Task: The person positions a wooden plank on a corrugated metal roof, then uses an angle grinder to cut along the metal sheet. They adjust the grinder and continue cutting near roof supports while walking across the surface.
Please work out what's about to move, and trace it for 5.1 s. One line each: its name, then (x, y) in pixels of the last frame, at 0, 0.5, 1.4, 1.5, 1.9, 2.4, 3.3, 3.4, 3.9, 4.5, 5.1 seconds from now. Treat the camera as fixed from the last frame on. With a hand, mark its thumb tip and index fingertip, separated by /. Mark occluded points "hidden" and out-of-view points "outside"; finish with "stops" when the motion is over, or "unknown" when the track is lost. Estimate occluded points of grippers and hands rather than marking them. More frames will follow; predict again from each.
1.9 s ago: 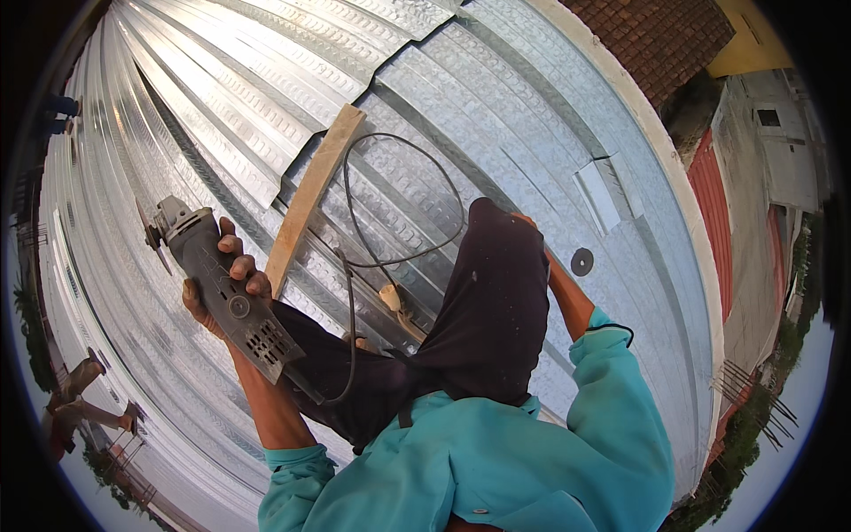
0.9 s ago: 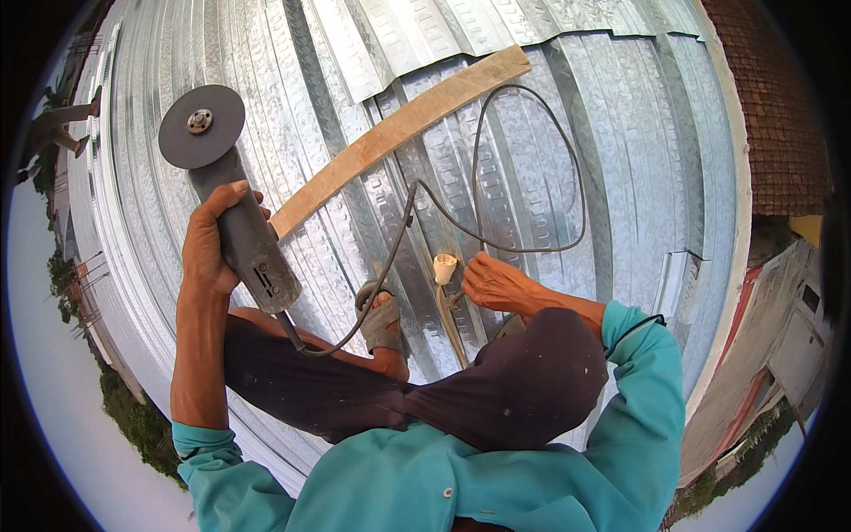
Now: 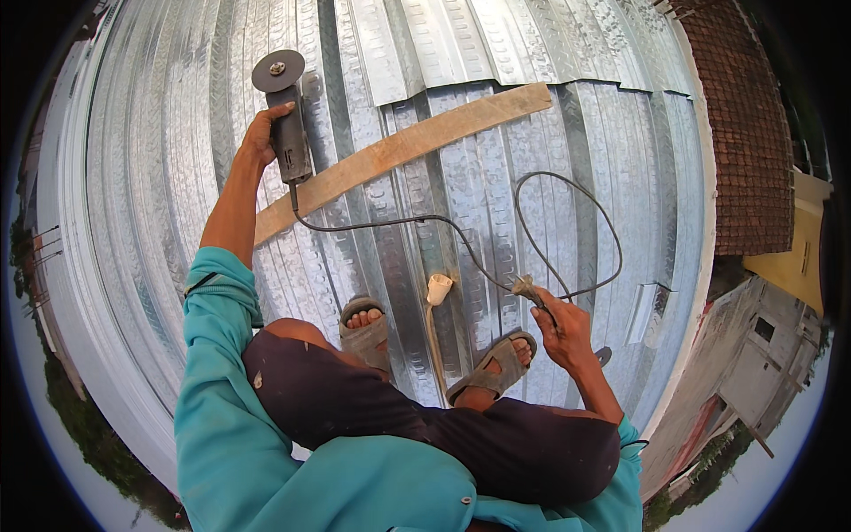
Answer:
angle grinder: (286, 122) (283, 120) (281, 122) (281, 122) (281, 122) (281, 122) (296, 114) (284, 123) (110, 225) hidden hidden
black power cord with plug: (512, 287) (487, 281) (477, 283) (476, 286) (467, 289) (456, 285) (455, 285) (455, 285) (405, 303) outside (211, 403)
cream extension cord socket: (439, 289) (439, 289) (440, 297) (439, 299) (442, 303) (445, 302) (438, 312) (438, 312) (445, 317) (349, 484) (311, 336)
left hand: (291, 104)/(297, 111) (304, 121)/(290, 123) (436, 308)/(436, 283) (435, 311)/(436, 285) (437, 315)/(438, 289) (440, 315)/(448, 293) (310, 128)/(289, 131) (301, 131)/(284, 136) (135, 217)/(140, 220) unknown
right hand: (534, 314)/(538, 286) (503, 304)/(506, 290) (474, 297)/(475, 291) (471, 298)/(474, 296) (466, 303)/(476, 304) (457, 303)/(469, 305) (480, 303)/(476, 276) (484, 297)/(483, 268) (495, 315)/(494, 309) (441, 526)/(432, 486) (427, 252)/(431, 211)

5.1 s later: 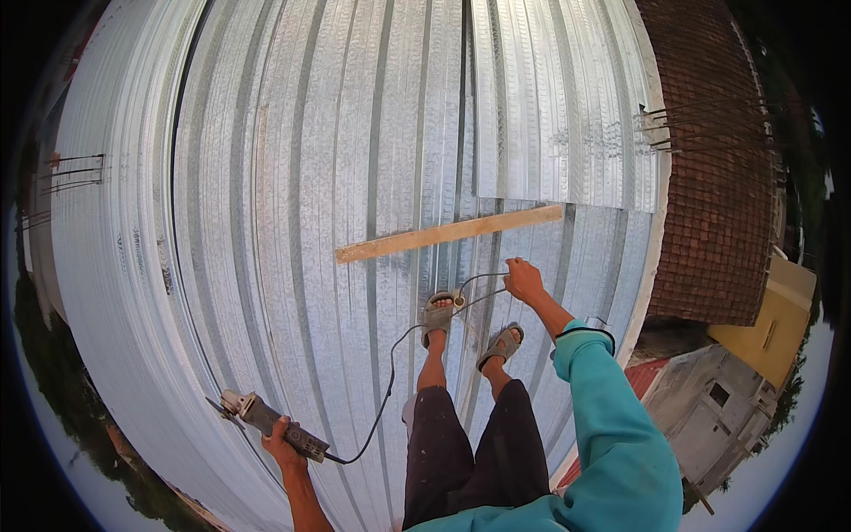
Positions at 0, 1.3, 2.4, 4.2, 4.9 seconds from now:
angle grinder: (270, 424) (205, 361) (163, 107) hidden hidden
wooden plank: (449, 233) (634, 206) outside outside hidden
black power cord with plug: (445, 317) outside stops
cream extension cord socket: (459, 301) hidden hidden outside outside
left hand: (282, 421)/(282, 420) (232, 363)/(218, 362) (188, 109)/(183, 125) unknown
right hand: (505, 277)/(507, 263) (634, 251)/(654, 236) (485, 12)/(519, 31) outside unknown

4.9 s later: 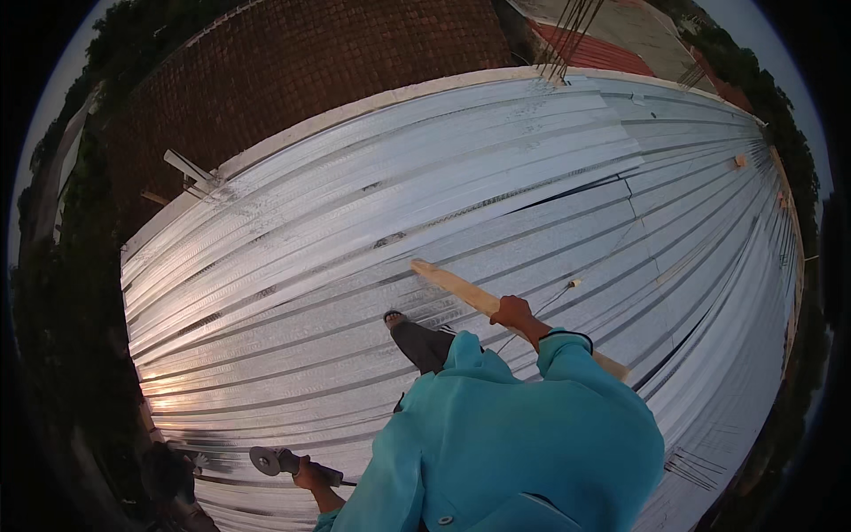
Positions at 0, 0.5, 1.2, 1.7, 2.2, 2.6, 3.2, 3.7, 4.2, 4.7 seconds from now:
angle grinder: (293, 464) (274, 475) (207, 450) (177, 441) (163, 415) (162, 396) (180, 378) (202, 378) (209, 380) (213, 379)
wooden plank: (503, 311) (370, 285) (247, 310) (204, 329) (195, 344) (208, 352) (240, 339) (256, 329) stops
left hand: (308, 466)/(307, 469) (281, 467)/(281, 473) (207, 446)/(209, 450) (177, 438)/(180, 442) (164, 414)/(165, 417) (162, 396)/(163, 398) (184, 379)/(183, 381) (205, 375)/(206, 379) (212, 374)/(214, 378) (214, 372)/(217, 378)
right hand: (482, 323)/(491, 310) (373, 303)/(388, 288) (247, 329)/(264, 317) (200, 341)/(214, 336) (191, 363)/(204, 359) (202, 370)/(214, 370) (233, 351)/(244, 350) (248, 346)/(257, 344) (247, 346)/(256, 342) (247, 352)/(258, 349)

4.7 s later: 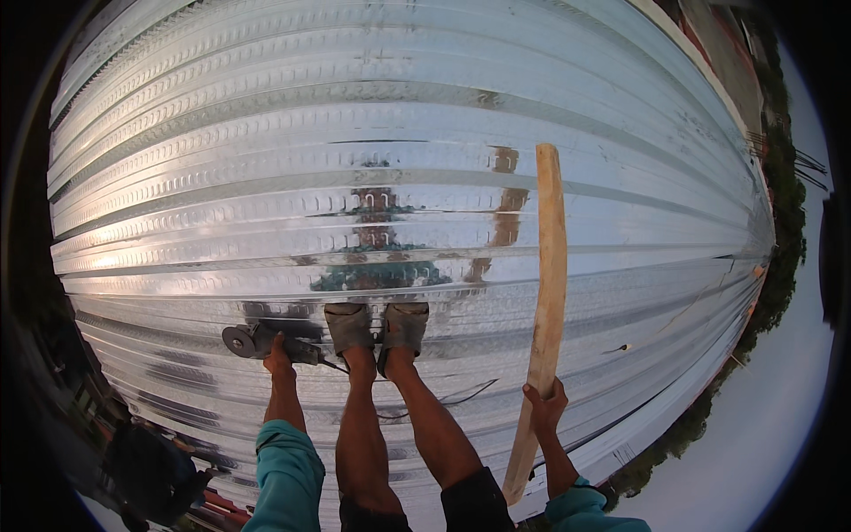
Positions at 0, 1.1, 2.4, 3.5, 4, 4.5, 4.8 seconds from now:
wooden plank: (547, 335) (600, 463) (703, 445) (799, 255) hidden hidden hidden
left hand: (278, 334)/(278, 339) (209, 415)/(196, 355) unknown
right hand: (525, 388)/(542, 377) (576, 517)/(583, 508) (694, 482)/(685, 464) (802, 324)/(801, 312) unknown

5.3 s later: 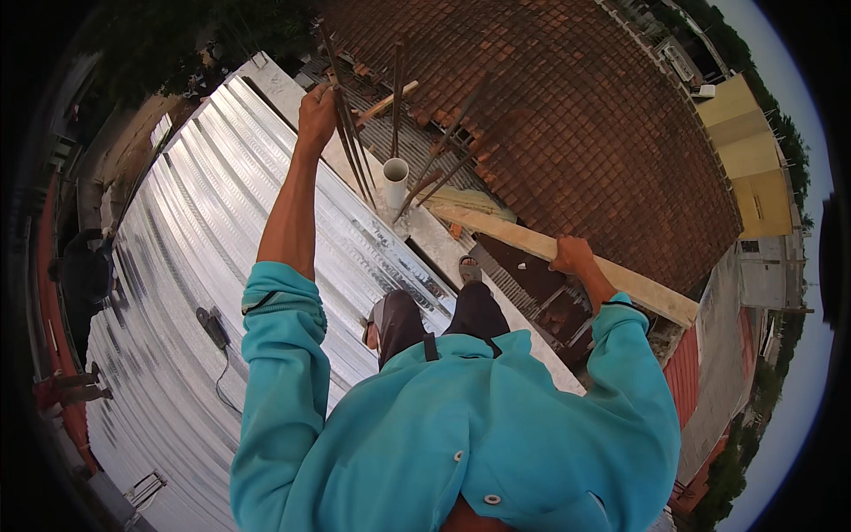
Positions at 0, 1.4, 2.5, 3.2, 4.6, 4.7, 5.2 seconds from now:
wooden plank: (565, 254) (489, 229) (476, 228) (483, 235) (459, 243) stops
left hand: (335, 86)/(344, 91) (323, 241)/(321, 240) (429, 285)/(431, 279) stops
right hand: (555, 269)/(564, 249) (504, 238)/(503, 224) (507, 230)/(502, 217) (513, 240)/(507, 226) (445, 252)/(441, 244) stops

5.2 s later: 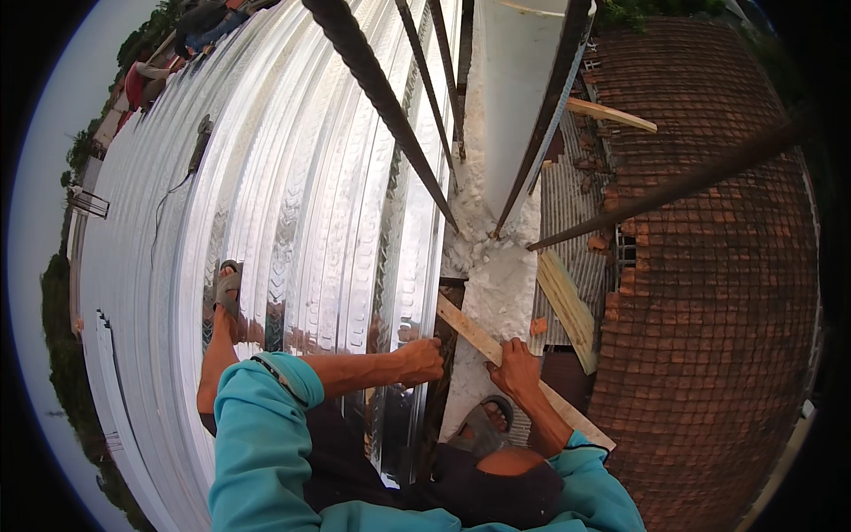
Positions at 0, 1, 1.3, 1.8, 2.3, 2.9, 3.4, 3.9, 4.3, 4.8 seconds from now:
wooden plank: (521, 375) (515, 365) (508, 359) (512, 367) stops
corrugated metal sheet: (346, 286) (337, 285) (336, 283) (345, 272) (378, 274) stops
left hand: (417, 374)/(417, 374) (410, 373)/(419, 368) (410, 370)/(417, 366) (401, 359)/(414, 355) (206, 278)/(214, 262) (101, 213)/(111, 204) (94, 284)/(102, 289) (97, 191)/(103, 200) (121, 165)/(125, 173) (167, 156)/(170, 161)
right hand: (489, 367)/(503, 351) (487, 362)/(504, 348) (484, 361)/(503, 347) (480, 270)/(508, 235) (440, 18)/(523, 24) (731, 115)/(630, 158) (729, 245)/(711, 276) (677, 247)/(579, 239) (680, 321)/(569, 296) unknown

